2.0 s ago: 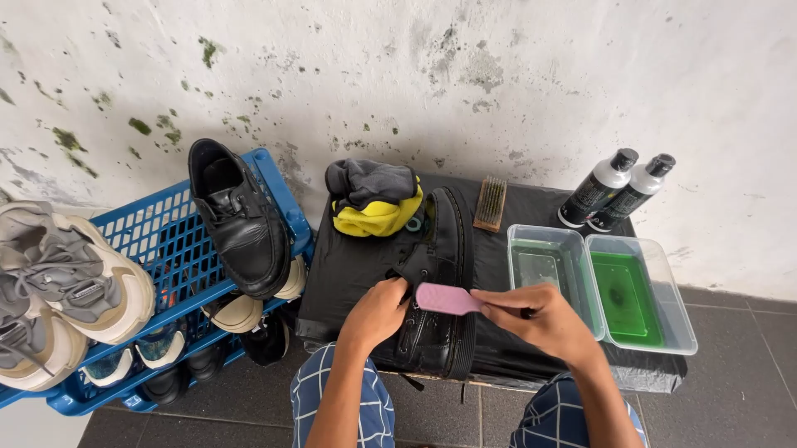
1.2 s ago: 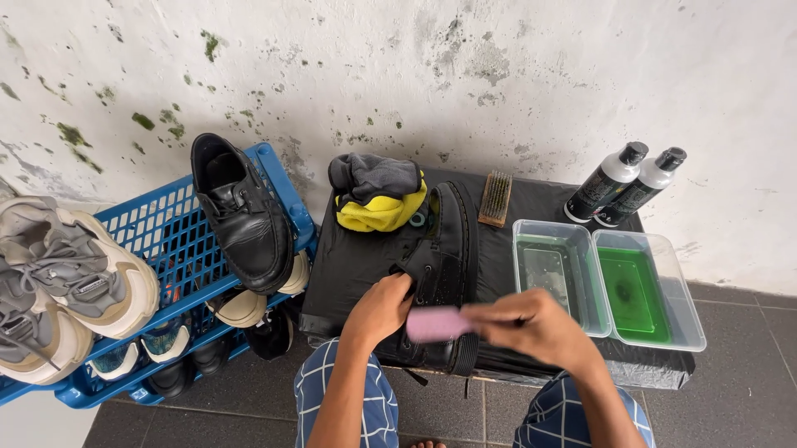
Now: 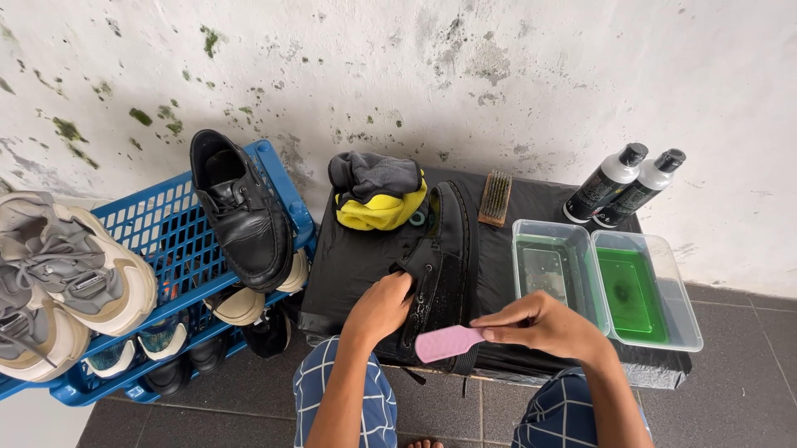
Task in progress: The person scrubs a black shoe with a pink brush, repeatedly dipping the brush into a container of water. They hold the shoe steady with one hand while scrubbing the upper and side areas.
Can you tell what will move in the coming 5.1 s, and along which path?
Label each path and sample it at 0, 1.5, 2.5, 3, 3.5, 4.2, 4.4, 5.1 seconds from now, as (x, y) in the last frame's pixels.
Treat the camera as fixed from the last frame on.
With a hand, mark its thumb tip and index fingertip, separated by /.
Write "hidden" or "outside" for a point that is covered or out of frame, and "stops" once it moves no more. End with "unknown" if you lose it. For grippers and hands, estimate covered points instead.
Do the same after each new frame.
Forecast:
pink brush: (458, 340) (459, 262) (452, 322) (480, 275) (471, 301) (470, 290) (462, 334) (461, 338)
right hand: (487, 332)/(472, 323) (487, 280)/(479, 266) (488, 331)/(470, 313) (509, 301)/(498, 280) (502, 318)/(489, 299) (506, 317)/(492, 295) (503, 348)/(485, 335) (500, 354)/(478, 335)

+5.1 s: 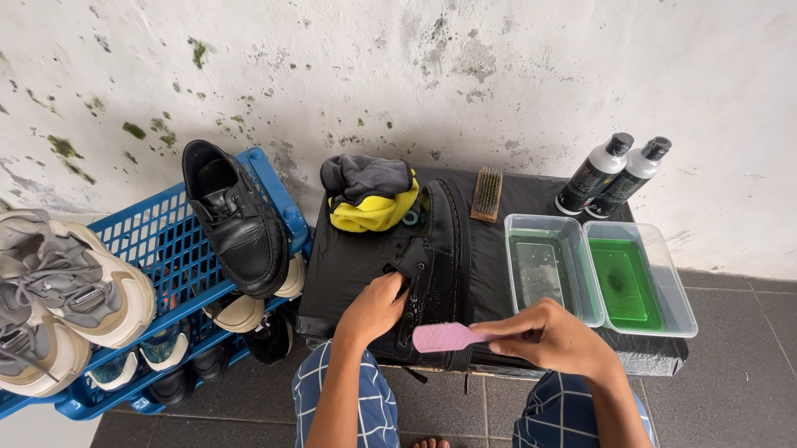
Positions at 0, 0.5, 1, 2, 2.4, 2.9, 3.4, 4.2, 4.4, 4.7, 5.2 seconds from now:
pink brush: (456, 336) (461, 337) (451, 306) (446, 342) (453, 332) (462, 291) (445, 311) (435, 350) (439, 342) (439, 342) (456, 308)
left hand: (414, 289)/(409, 284) (411, 291)/(405, 287) (411, 290)/(405, 289) (410, 290)/(400, 291) (411, 292)/(402, 287) (409, 287)/(397, 304) (408, 296)/(400, 296) (409, 293)/(401, 291) (414, 295)/(399, 293) (412, 294)/(400, 294) (413, 287)/(401, 306)
right hand: (495, 350)/(473, 332) (500, 349)/(479, 333) (483, 330)/(468, 309) (488, 358)/(465, 344) (489, 348)/(470, 330) (492, 319)/(481, 305) (476, 332)/(459, 310) (470, 369)/(453, 352) (475, 363)/(457, 346) (476, 362)/(462, 349) (484, 321)/(468, 305)

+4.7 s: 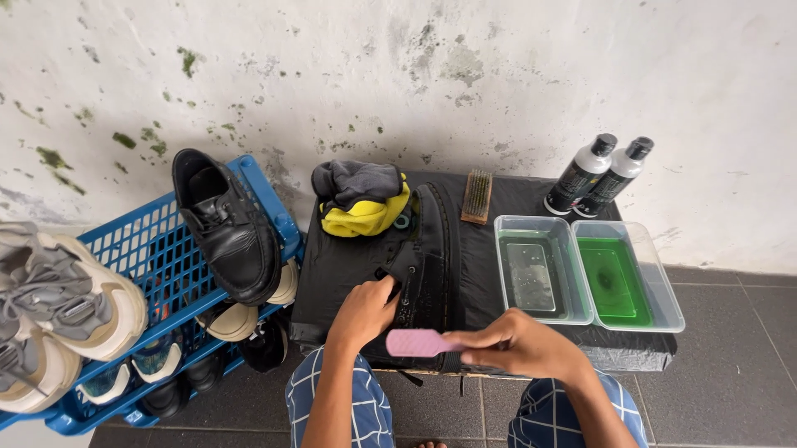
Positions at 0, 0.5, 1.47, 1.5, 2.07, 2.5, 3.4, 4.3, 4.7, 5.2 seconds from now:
pink brush: (430, 342) (446, 309) (439, 291) (435, 302) (459, 266) (444, 341) (440, 373) (442, 325) (428, 337) (443, 323)
left hand: (403, 295)/(391, 296) (404, 289)/(393, 308) (401, 286)/(394, 301) (401, 286)/(394, 301) (403, 288)/(392, 306) (404, 288)/(399, 298) (403, 292)/(399, 285) (404, 291)/(400, 282) (401, 292)/(393, 288) (402, 292)/(395, 288)
right hand: (466, 361)/(452, 348) (474, 320)/(458, 305) (469, 307)/(450, 297) (466, 316)/(446, 307) (484, 295)/(465, 279) (478, 347)/(456, 342) (472, 377)/(448, 371) (478, 339)/(459, 315) (462, 353)/(447, 337) (476, 335)/(460, 315)

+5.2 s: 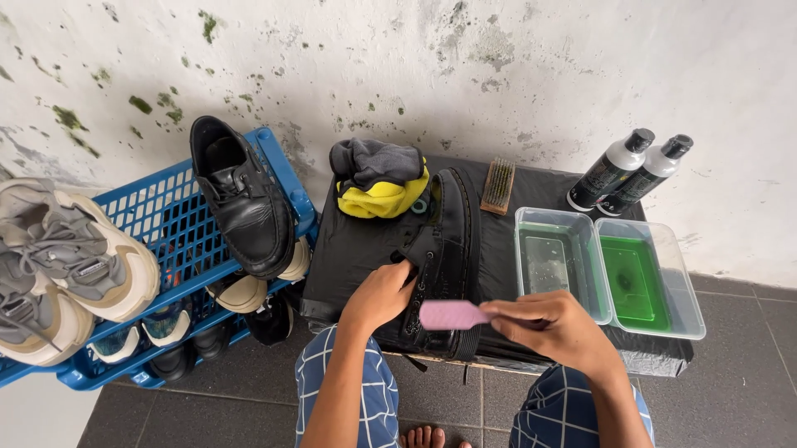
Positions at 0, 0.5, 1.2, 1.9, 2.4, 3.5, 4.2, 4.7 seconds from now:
pink brush: (463, 315) (445, 337) (441, 326) (454, 318) (444, 334) (448, 324) (463, 290) (465, 279)
right hand: (497, 330)/(483, 308) (478, 354)/(460, 335) (473, 344)/(460, 325) (489, 331)/(475, 311) (476, 348)/(461, 332) (482, 337)/(468, 318) (491, 318)/(484, 271) (498, 298)/(481, 283)

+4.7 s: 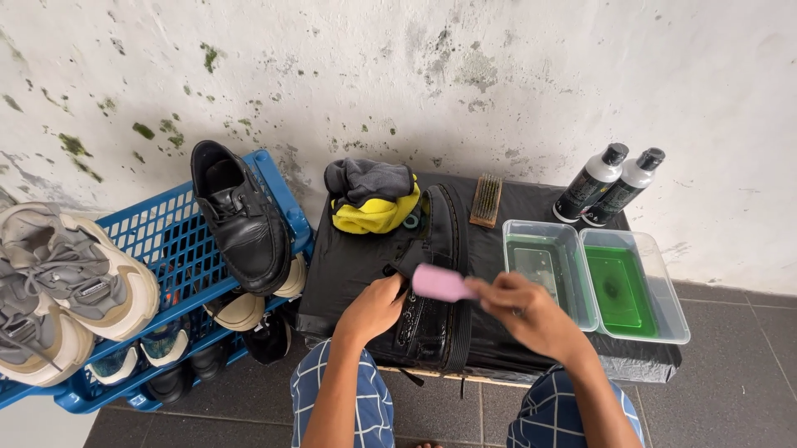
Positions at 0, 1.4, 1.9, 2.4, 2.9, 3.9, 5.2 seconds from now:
pink brush: (453, 286) (452, 283) (434, 342) (450, 309) (469, 271) (456, 307) (445, 344)
right hand: (484, 304)/(468, 290) (470, 294)/(468, 284) (449, 349)/(441, 327) (472, 320)/(466, 300) (490, 299)/(481, 274) (486, 331)/(471, 311) (475, 360)/(455, 345)

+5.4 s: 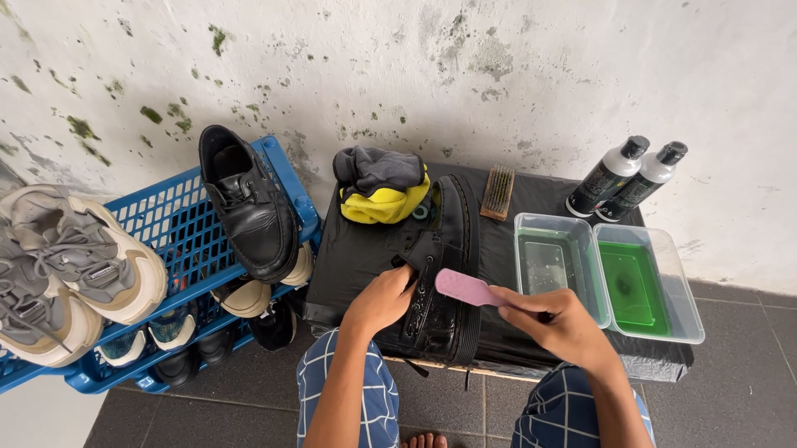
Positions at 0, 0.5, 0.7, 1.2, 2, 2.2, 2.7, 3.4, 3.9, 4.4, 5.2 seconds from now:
pink brush: (477, 291) (470, 299) (464, 334) (469, 311) (458, 328) (461, 295) (443, 307) (462, 319) (464, 333) (450, 318) (451, 324)
right hand: (500, 328)/(486, 307) (502, 325)/(489, 303) (492, 350)/(477, 337) (498, 331)/(484, 313) (486, 340)/(471, 318) (485, 312)/(478, 295) (459, 328)/(481, 343) (484, 331)/(474, 311) (488, 350)/(477, 337) (474, 330)/(467, 312) (476, 335)/(472, 320)

